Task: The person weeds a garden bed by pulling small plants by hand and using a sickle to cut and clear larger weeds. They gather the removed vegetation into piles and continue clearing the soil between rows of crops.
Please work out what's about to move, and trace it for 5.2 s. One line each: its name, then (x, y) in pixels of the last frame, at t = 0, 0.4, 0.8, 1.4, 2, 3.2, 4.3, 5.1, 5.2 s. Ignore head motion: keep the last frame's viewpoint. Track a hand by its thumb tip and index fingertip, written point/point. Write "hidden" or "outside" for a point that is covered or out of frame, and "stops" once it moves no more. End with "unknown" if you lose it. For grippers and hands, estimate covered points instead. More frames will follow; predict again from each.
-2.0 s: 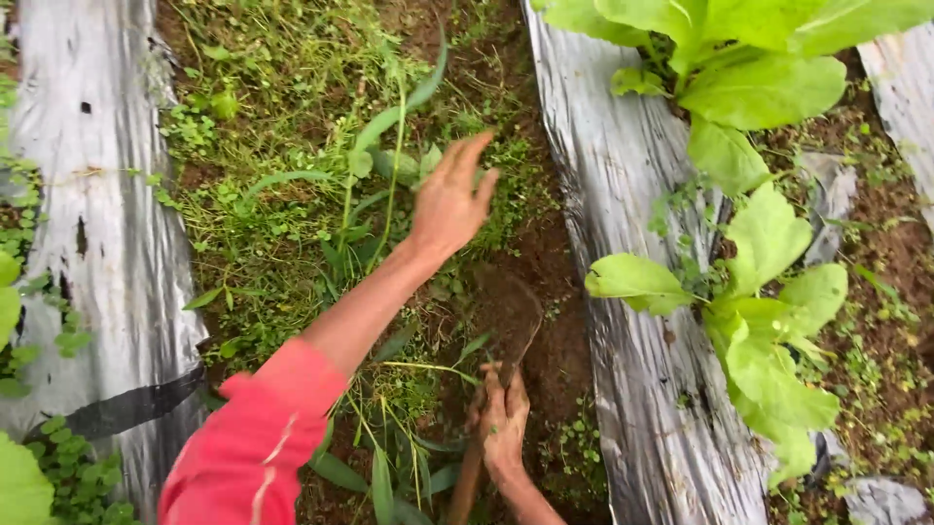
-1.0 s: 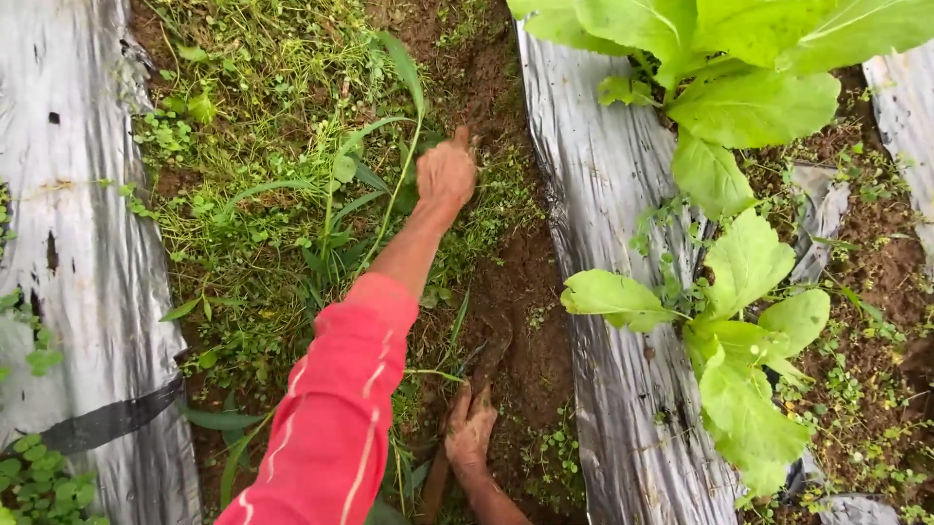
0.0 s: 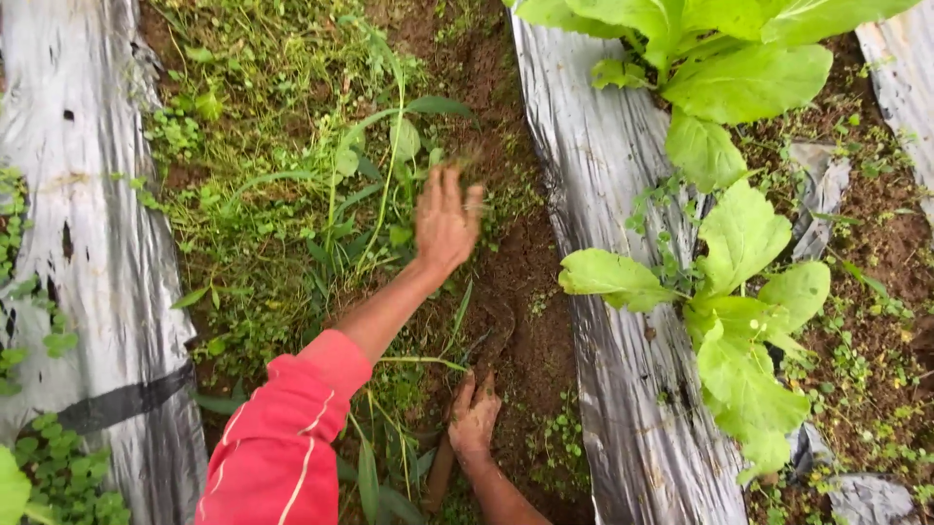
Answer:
sickle with wooden handle: (476, 376) (478, 372) (480, 373) (478, 375) (477, 376) (511, 314) (482, 322) (469, 424) (481, 420)
bundle of pulled weeds with long leaves: (391, 391) (391, 391) (391, 391) (391, 391) (391, 391) (391, 391) (371, 372) (375, 386) (375, 383)
left hand: (475, 186)/(461, 160) (473, 189)/(463, 193) (503, 201)/(491, 151) (443, 149)/(427, 121) (472, 240)/(455, 167) (443, 245)/(456, 224) (379, 367)/(388, 345) (384, 356)/(326, 314) (387, 350)/(308, 316)
right hand: (471, 368)/(492, 360) (470, 367)/(488, 358) (470, 370)/(493, 363) (470, 370)/(492, 363) (469, 370)/(493, 363) (497, 315)/(502, 301) (467, 333)/(476, 322) (469, 428)/(463, 423) (478, 424)/(487, 412)

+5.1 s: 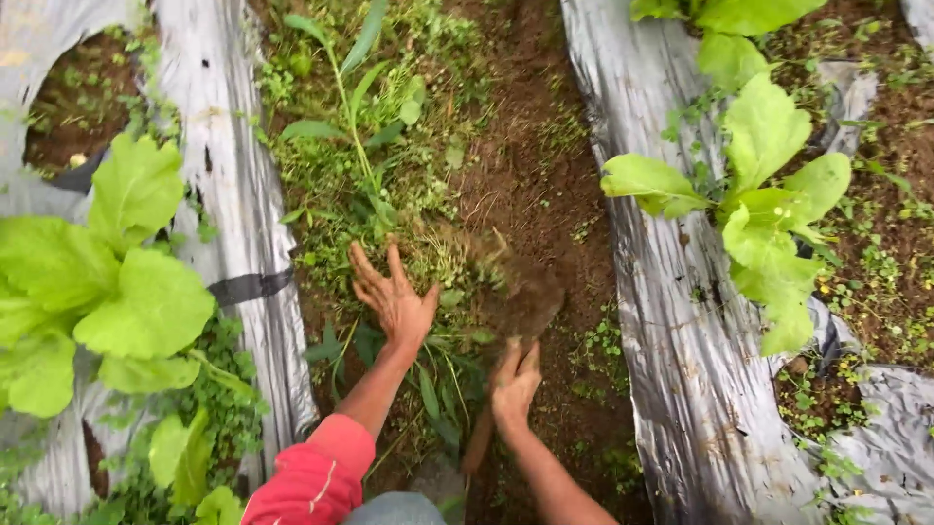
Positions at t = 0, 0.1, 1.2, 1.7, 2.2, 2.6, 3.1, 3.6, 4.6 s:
bundle of pulled weeds with long leaves: (435, 299) (435, 295) (427, 281) (420, 263) (400, 190) (420, 161) stops
small clump of loose weed scraps: hidden hidden hidden hidden hidden hidden (446, 291) (446, 291) (464, 247)
left hand: (439, 285)/(393, 241) (442, 279)/(379, 241) (431, 282)/(380, 278) (432, 287)/(399, 295) (443, 156)/(344, 119) (401, 266)/(361, 223) (379, 259)/(344, 216) (486, 290)/(489, 253) (488, 263)/(477, 277)
right hand: (515, 344)/(509, 344) (523, 340)/(531, 336) (425, 291)/(442, 282) (477, 281)/(451, 286) (421, 140)/(453, 140) (420, 354)/(410, 331) (497, 303)/(493, 289) (539, 343)/(534, 339) (615, 330)/(604, 321)

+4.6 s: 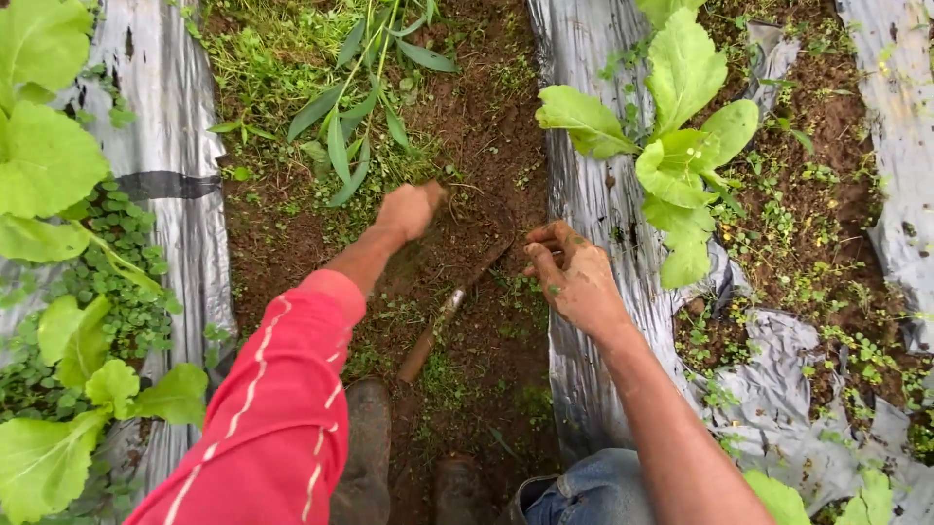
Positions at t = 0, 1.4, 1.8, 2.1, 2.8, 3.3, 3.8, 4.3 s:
small clump of loose weed scraps: (406, 178) (403, 155) (349, 151) (373, 179) stops
left hand: (434, 206)/(423, 221) (383, 129)/(387, 138) (444, 186)/(433, 129) (459, 211)/(457, 193) (468, 221)/(468, 177) (442, 207)/(441, 182) (453, 201)/(430, 210) (444, 200)/(436, 217)
right hand: (530, 251)/(524, 247) (526, 229)/(520, 225) (530, 232)/(525, 232) (537, 232)/(533, 230) (534, 234)/(528, 230) (533, 235)/(529, 232) stops

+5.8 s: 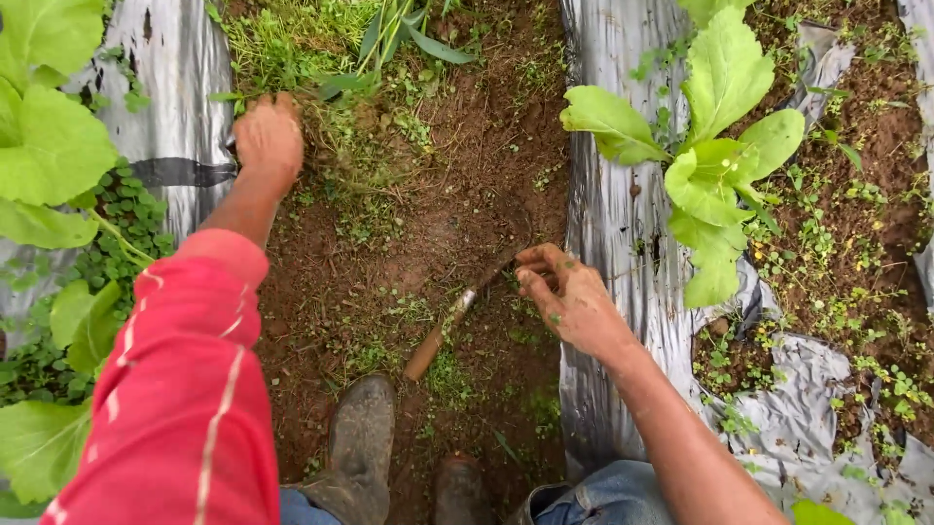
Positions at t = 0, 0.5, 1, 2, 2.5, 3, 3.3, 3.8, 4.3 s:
left hand: (295, 131)/(291, 137) (433, 201)/(416, 165) (411, 135)/(405, 140) (442, 200)/(432, 158) (424, 189)/(412, 209) (400, 232)/(358, 180) (370, 209)/(382, 181) (358, 164)/(360, 146) (327, 226)/(306, 221)
right hand: (520, 279)/(513, 270) (519, 289)/(515, 278) (515, 288)/(511, 278) (513, 293)/(513, 282) (505, 287)/(503, 281) (496, 294)/(494, 283) (481, 290)/(480, 281) (423, 268)/(425, 261) (431, 256)/(433, 262)

